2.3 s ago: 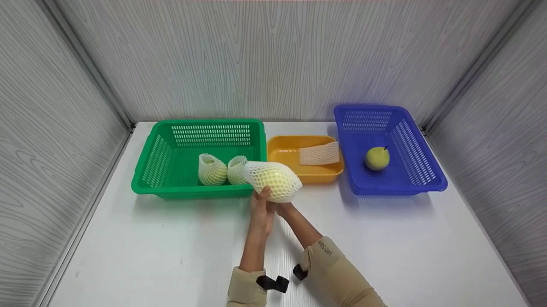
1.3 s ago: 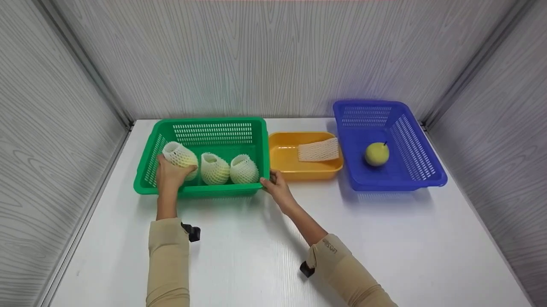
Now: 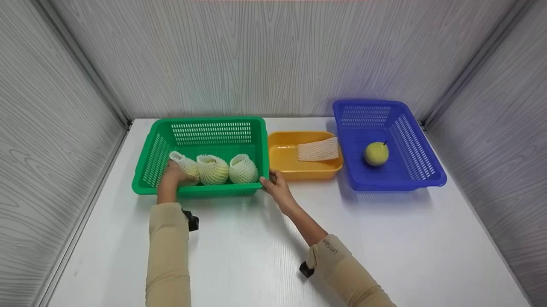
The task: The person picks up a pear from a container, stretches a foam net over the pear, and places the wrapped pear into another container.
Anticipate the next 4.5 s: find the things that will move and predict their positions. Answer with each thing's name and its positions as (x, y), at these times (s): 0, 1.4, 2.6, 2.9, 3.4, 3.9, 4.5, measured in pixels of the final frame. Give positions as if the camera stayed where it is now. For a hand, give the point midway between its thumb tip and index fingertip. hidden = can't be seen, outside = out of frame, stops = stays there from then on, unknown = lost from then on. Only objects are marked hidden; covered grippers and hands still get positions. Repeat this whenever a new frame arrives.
yellow-green pear: (376, 153) (376, 153) (376, 153) (376, 154) (373, 154) (364, 158) (368, 156)
left hand: (180, 165) (304, 184) (354, 169) (354, 170) (355, 169) (354, 170) (351, 172)
right hand: (260, 169) (358, 151) (367, 148) (379, 144) (371, 146) (358, 151) (363, 147)

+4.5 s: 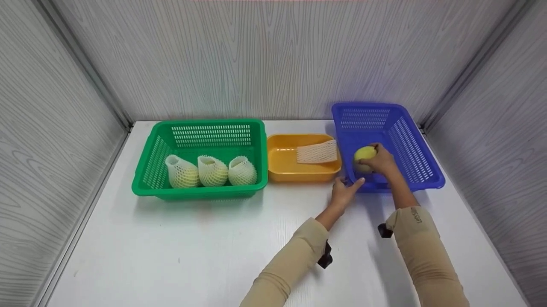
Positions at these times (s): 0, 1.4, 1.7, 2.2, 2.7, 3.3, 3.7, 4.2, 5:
yellow-green pear: (366, 159) (319, 185) (314, 196) (307, 205) (303, 209) stops
left hand: (350, 174) (313, 178) (310, 190) (302, 200) (301, 205) (299, 206) (298, 205) (298, 205) (275, 177)
right hand: (361, 150) (313, 181) (309, 192) (305, 200) (302, 206) (299, 207) (299, 206) (299, 206) (315, 188)

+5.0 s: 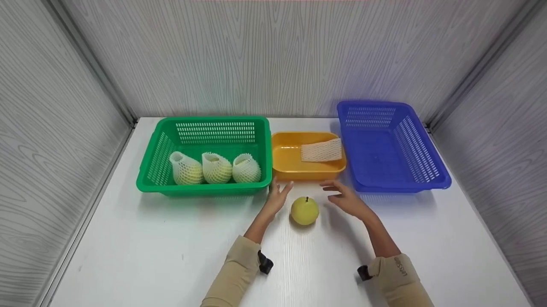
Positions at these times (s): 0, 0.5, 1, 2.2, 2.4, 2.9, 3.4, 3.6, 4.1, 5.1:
left hand: (279, 175) (274, 162) (275, 161) (277, 163) (277, 163) (278, 162) (277, 163) (278, 162) (278, 162) (302, 170)
right hand: (320, 186) (321, 160) (321, 153) (321, 158) (321, 156) (321, 164) (322, 148) (322, 144) (321, 146) (322, 159)

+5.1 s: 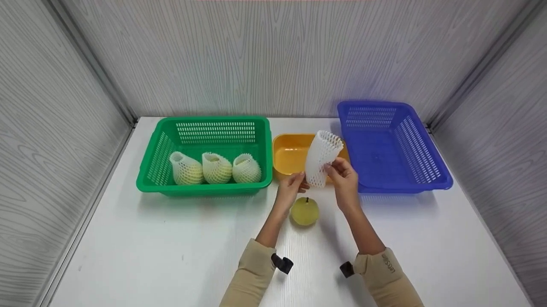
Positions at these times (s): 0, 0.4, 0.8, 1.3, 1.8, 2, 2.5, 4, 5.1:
white foam net sleeve: (321, 158) (322, 160) (319, 160) (321, 169) (311, 181) (310, 190) (309, 197) (306, 203) (306, 208)
left hand: (302, 170) (302, 168) (302, 170) (302, 174) (294, 179) (291, 184) (288, 193) (298, 203) (298, 207)
right hand: (323, 159) (321, 162) (323, 165) (315, 173) (318, 179) (318, 187) (316, 196) (308, 202) (307, 206)

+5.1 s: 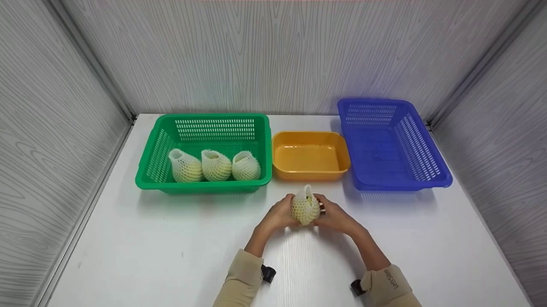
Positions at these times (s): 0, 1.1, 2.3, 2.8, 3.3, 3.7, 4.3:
yellow-green pear: (305, 209) (312, 172) (311, 172) (304, 178) (306, 173) (316, 174) (321, 177)
white foam net sleeve: (305, 206) (312, 170) (311, 172) (304, 176) (306, 172) (316, 172) (321, 174)
left hand: (297, 204) (296, 171) (293, 169) (296, 167) (303, 168) stops
right hand: (307, 204) (320, 168) (322, 165) (319, 174) (318, 173) (329, 167) (327, 168)

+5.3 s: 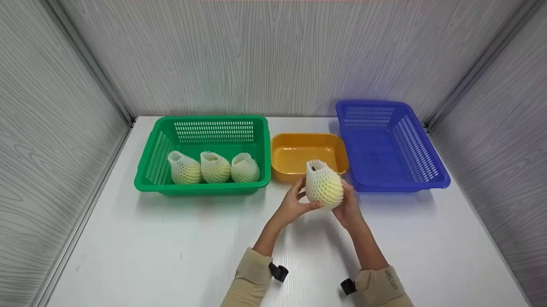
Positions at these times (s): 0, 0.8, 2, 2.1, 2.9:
yellow-green pear: (325, 188) (318, 178) (302, 169) (302, 168) (293, 167)
white foam net sleeve: (324, 185) (317, 176) (301, 169) (301, 168) (291, 167)
left hand: (313, 181) (308, 171) (291, 163) (291, 163) (282, 162)
right hand: (330, 173) (324, 173) (301, 165) unknown

